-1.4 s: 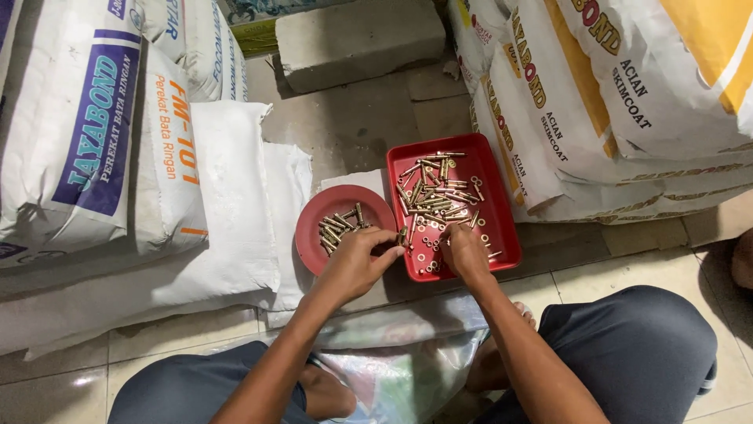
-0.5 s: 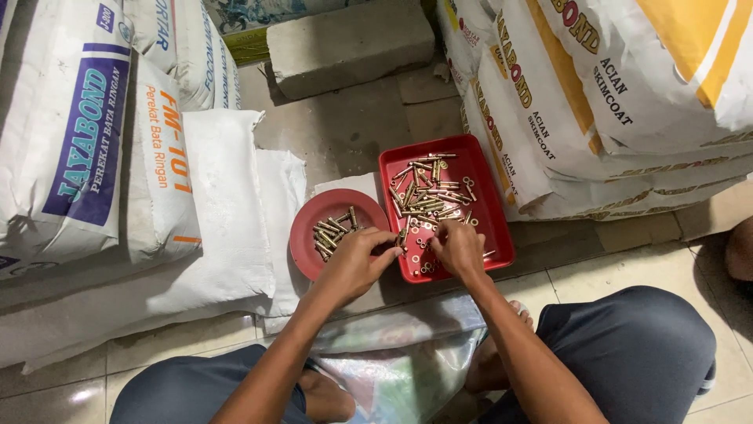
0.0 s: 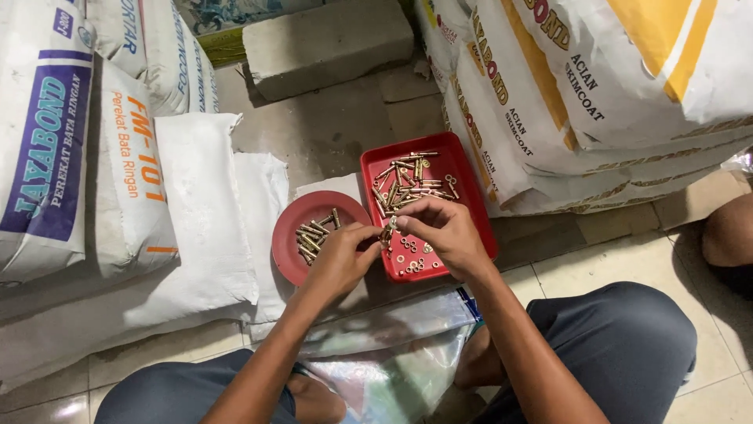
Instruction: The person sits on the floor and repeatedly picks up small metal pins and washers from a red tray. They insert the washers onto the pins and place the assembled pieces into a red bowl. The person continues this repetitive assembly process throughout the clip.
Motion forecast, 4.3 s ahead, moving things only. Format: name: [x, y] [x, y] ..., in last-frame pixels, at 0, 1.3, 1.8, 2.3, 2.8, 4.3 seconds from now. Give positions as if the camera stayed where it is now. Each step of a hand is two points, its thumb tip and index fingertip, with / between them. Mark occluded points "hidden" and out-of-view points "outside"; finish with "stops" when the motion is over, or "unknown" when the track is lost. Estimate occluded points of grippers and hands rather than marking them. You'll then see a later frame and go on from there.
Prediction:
right hand: [401, 223]/[400, 212] [393, 222]/[387, 214] [396, 222]/[392, 213] [404, 217]/[397, 207] [410, 214]/[403, 200] [407, 206]/[401, 199]

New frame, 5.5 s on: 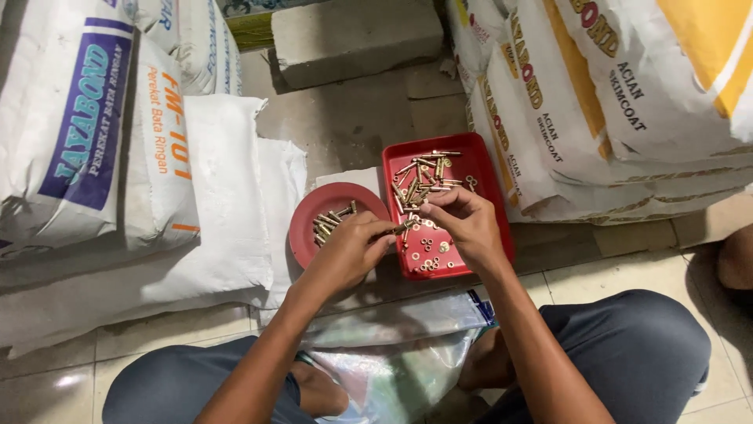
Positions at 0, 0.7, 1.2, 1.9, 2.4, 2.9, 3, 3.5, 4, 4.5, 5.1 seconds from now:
brass anchor pin: [401, 227] [406, 228] [404, 229] [406, 228] [407, 229] [407, 230] [407, 229] [411, 231] stops
small hex nut: [425, 208] [418, 225] [416, 225] [417, 225] [419, 226] [419, 226] [420, 226] [424, 229] [422, 230] [427, 226] [430, 230]
right hand: [422, 208]/[430, 204] [427, 233]/[424, 220] [421, 233]/[423, 220] [427, 229]/[423, 218] [428, 227]/[422, 217] [426, 230]/[421, 220] [426, 228]/[423, 218] [433, 232]/[424, 221] [428, 231]/[429, 226] [434, 231]/[426, 220] [438, 238]/[429, 226]

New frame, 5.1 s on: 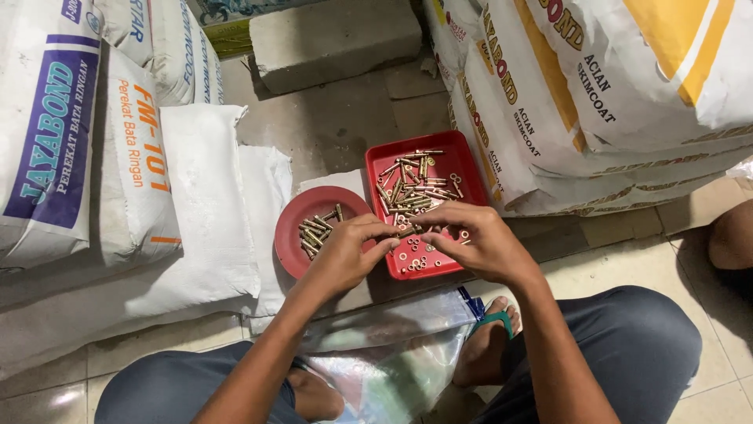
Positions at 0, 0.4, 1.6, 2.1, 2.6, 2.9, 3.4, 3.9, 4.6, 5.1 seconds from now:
brass anchor pin: [405, 233] [404, 235] [400, 230] [420, 206] [404, 221] [397, 224] [360, 228] [345, 261] hidden hidden
left hand: [391, 246]/[398, 233] [388, 248]/[397, 236] [388, 244]/[393, 231] [359, 209]/[364, 182] [380, 220]/[397, 224] [381, 226]/[389, 219] [346, 234]/[356, 224] [334, 263]/[339, 268] [245, 365]/[219, 343] unknown
right hand: [426, 238]/[416, 226] [424, 241]/[417, 231] [411, 242]/[407, 228] [437, 210]/[432, 201] [421, 232]/[420, 215] [419, 216]/[418, 242] [383, 225]/[389, 247] [355, 264]/[352, 264] [427, 240]/[424, 231] [441, 241]/[442, 235]

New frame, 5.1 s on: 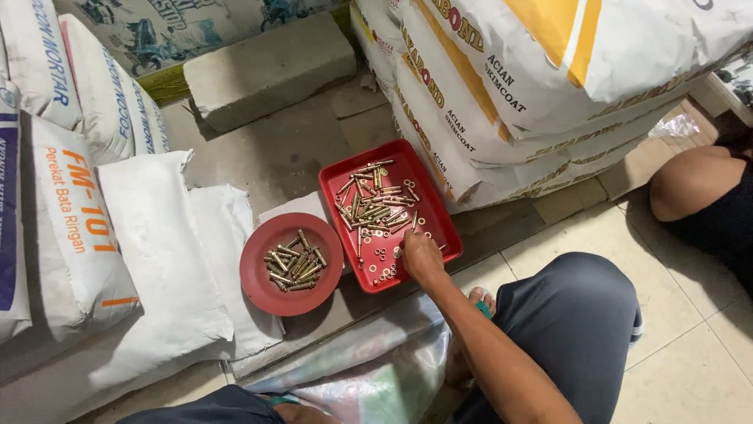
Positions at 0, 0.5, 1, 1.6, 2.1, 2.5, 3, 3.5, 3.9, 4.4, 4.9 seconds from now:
brass anchor pin: hidden hidden hidden [338, 254] [324, 262] [323, 258] [331, 265] [326, 253] [333, 254] [345, 255] [325, 245]
right hand: [409, 253]/[410, 246] [376, 251]/[376, 246] [372, 258]/[383, 256] [364, 262]/[361, 258] [340, 272]/[333, 264] [343, 278]/[333, 260] [343, 283]/[332, 250] [342, 276]/[330, 259] [343, 267]/[335, 249] [352, 270]/[342, 245] [402, 254]/[402, 243]

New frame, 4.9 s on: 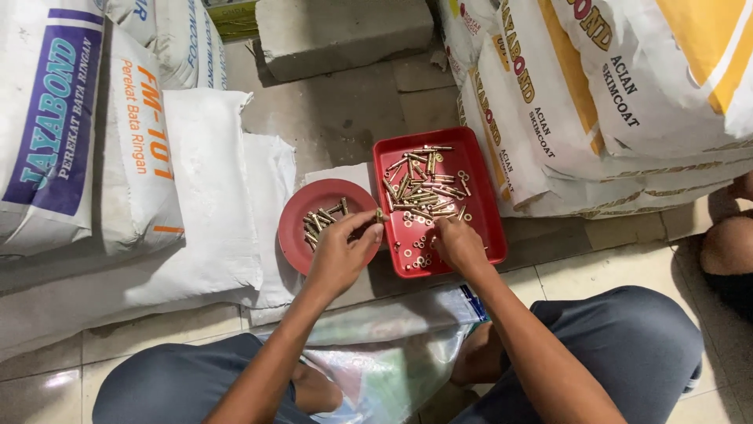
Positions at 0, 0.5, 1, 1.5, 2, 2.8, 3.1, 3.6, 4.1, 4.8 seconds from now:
brass anchor pin: [379, 217] [385, 232] [393, 230] [395, 235] [389, 233] [390, 235] [392, 232] [399, 232] stops
left hand: [379, 226]/[381, 213] [378, 241]/[385, 227] [385, 241]/[393, 227] [390, 245]/[397, 229] [383, 244]/[390, 227] [383, 245]/[388, 230] [386, 245]/[392, 231] [392, 244]/[397, 230] stops
right hand: [437, 242]/[439, 231] [435, 245]/[437, 242] [412, 235]/[411, 217] [407, 237]/[405, 223] [429, 250]/[431, 242] [427, 263]/[429, 255] [425, 265]/[430, 259] [423, 259]/[424, 255] [422, 259]/[427, 252] [415, 238]/[411, 218]

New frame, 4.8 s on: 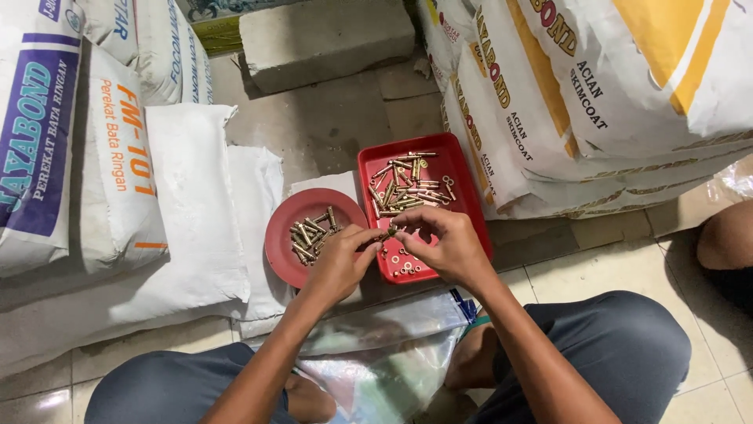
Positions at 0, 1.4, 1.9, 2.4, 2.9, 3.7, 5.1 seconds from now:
small hex nut: [395, 228] [399, 236] [402, 236] [401, 237] [400, 236] [397, 236] [384, 240]
right hand: [400, 238]/[396, 219] [405, 236]/[405, 233] [411, 230]/[416, 235] [408, 245]/[400, 226] [408, 231]/[419, 243] [408, 239]/[404, 233] [389, 243]/[382, 229]

